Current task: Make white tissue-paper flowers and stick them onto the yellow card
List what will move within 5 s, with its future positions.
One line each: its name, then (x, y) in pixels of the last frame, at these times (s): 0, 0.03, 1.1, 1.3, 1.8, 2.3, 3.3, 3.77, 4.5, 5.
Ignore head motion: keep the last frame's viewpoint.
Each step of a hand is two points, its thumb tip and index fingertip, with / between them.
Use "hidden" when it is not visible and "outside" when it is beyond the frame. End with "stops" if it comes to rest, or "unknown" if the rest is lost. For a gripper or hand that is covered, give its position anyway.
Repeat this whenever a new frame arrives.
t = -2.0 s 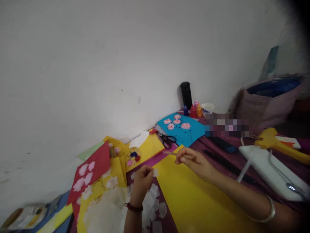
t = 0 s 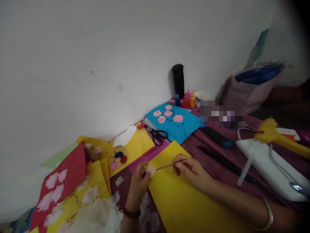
thin wooden stick: (170, 166) (170, 166) (166, 168) (163, 165) (161, 167) (164, 170) (160, 169) (160, 170) (167, 163) (163, 167)
small white tissue square: (151, 171) (150, 171) (146, 172) (147, 172) (153, 173) (158, 175) (156, 178) (158, 176) (151, 180) (145, 190)
left hand: (150, 173)/(150, 165) (149, 173)/(148, 164) (145, 172)/(145, 176) (148, 171)/(148, 173) (151, 171)/(154, 171) (156, 173)/(160, 172) (148, 185)/(157, 177) (153, 173)/(155, 175) (148, 179)/(145, 184) (143, 189)/(141, 194)
right hand: (176, 163)/(173, 167) (176, 163)/(173, 167) (171, 166)/(169, 171) (168, 163)/(166, 169) (163, 167)/(163, 171) (163, 169)/(161, 172) (160, 166)/(159, 169) (159, 168)/(161, 169) (172, 155)/(171, 160) (171, 158)/(169, 160)

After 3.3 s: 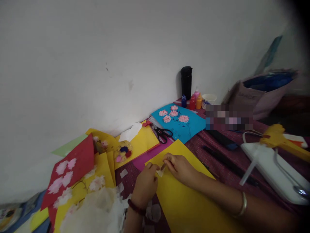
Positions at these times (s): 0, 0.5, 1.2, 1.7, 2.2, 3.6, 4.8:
thin wooden stick: (165, 164) (165, 165) (173, 157) (168, 161) (168, 164) (173, 166) (172, 168)
small white tissue square: (160, 173) (161, 172) (155, 173) (150, 182) (144, 178) (156, 179) (150, 175)
left hand: (153, 179)/(161, 172) (157, 168)/(159, 171) (153, 172)/(150, 177) (148, 181)/(146, 186) (141, 181)/(143, 187) (141, 179)/(142, 180) (149, 178)/(151, 177)
right hand: (165, 161)/(164, 164) (164, 163)/(166, 164) (178, 151)/(177, 156) (176, 153)/(174, 157) (177, 155)/(174, 157) (183, 160)/(181, 169) (181, 166)/(178, 174)

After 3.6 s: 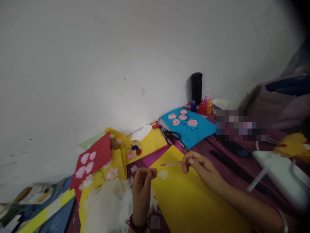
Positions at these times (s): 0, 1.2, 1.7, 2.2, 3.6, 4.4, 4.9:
thin wooden stick: (178, 163) (178, 165) (179, 168) (179, 166) (168, 164) (154, 169) (157, 169)
left hand: (150, 172)/(151, 174) (157, 174)/(159, 173) (161, 171)/(162, 169) (159, 167)/(157, 166) (161, 171)/(163, 172) (155, 175)/(158, 176) (158, 180)/(159, 177)
right hand: (187, 158)/(185, 166) (186, 164)/(183, 171) (184, 168)/(182, 176) (186, 163)/(183, 169) (171, 156)/(173, 163) (155, 170)/(157, 173) (155, 169)/(158, 172)

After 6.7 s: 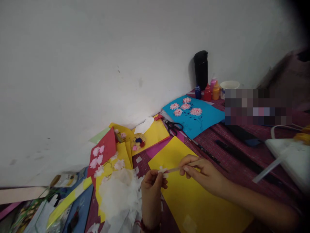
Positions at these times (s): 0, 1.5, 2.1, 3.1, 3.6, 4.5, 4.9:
thin wooden stick: (182, 168) (179, 159) (165, 161) (162, 160) (172, 158) (195, 162) (193, 161)
small white tissue square: hidden hidden hidden hidden (141, 155) (172, 165) (173, 166)
left hand: (163, 172)/(162, 175) (159, 181)/(161, 172) (154, 169)/(158, 169) (151, 164)/(154, 162) (141, 157)/(143, 160) (175, 165)/(174, 167) (172, 163)/(171, 163)
right hand: (183, 167)/(181, 178) (179, 155)/(178, 158) (166, 159)/(166, 162) (162, 157)/(163, 160) (175, 155)/(176, 163) (196, 163)/(192, 169) (198, 161)/(191, 162)

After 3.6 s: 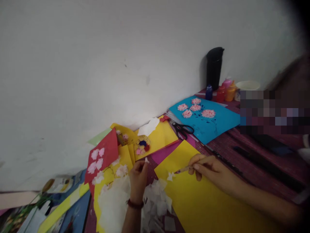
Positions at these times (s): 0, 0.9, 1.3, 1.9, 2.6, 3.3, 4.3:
thin wooden stick: (188, 168) (223, 176) (220, 175) (218, 169) (193, 156) (186, 159) (177, 169)
small white tissue square: (146, 161) (187, 176) (190, 179) (188, 178) (180, 167) (176, 170) (171, 174)
left hand: (147, 163)/(149, 167) (192, 176)/(190, 179) (190, 174)/(189, 175) (190, 179)/(192, 183) (173, 175)/(176, 174) (170, 176)/(173, 178) (167, 174)/(169, 175)
right hand: (193, 165)/(193, 174) (226, 178)/(220, 186) (228, 175)/(217, 176) (220, 166)/(216, 172) (189, 154)/(190, 159) (184, 160)/(184, 164) (178, 167)/(179, 173)

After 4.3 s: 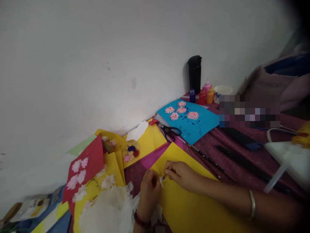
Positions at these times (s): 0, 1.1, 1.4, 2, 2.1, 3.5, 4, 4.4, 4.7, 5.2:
thin wooden stick: (167, 173) (185, 180) (191, 182) (190, 183) (191, 184) (183, 161) (172, 165) (167, 170) (165, 167) (158, 168)
small white tissue square: hidden hidden (149, 207) (166, 189) (167, 191) (171, 175) (164, 178) (162, 180) hidden hidden
left hand: (157, 179)/(159, 180) (161, 217)/(159, 220) (145, 213)/(146, 220) (167, 189)/(167, 193) (168, 191)/(167, 193) (163, 181)/(165, 175) (157, 178)/(159, 182) (157, 178)/(159, 182) (160, 178)/(162, 181) (161, 180)/(164, 180)
right hand: (167, 171)/(168, 177) (182, 178)/(182, 183) (190, 181)/(186, 186) (190, 185)/(185, 192) (190, 186)/(185, 193) (178, 159)/(180, 164) (170, 167)/(171, 173) (168, 170)/(166, 177) (164, 171)/(164, 175) (156, 174)/(160, 174)

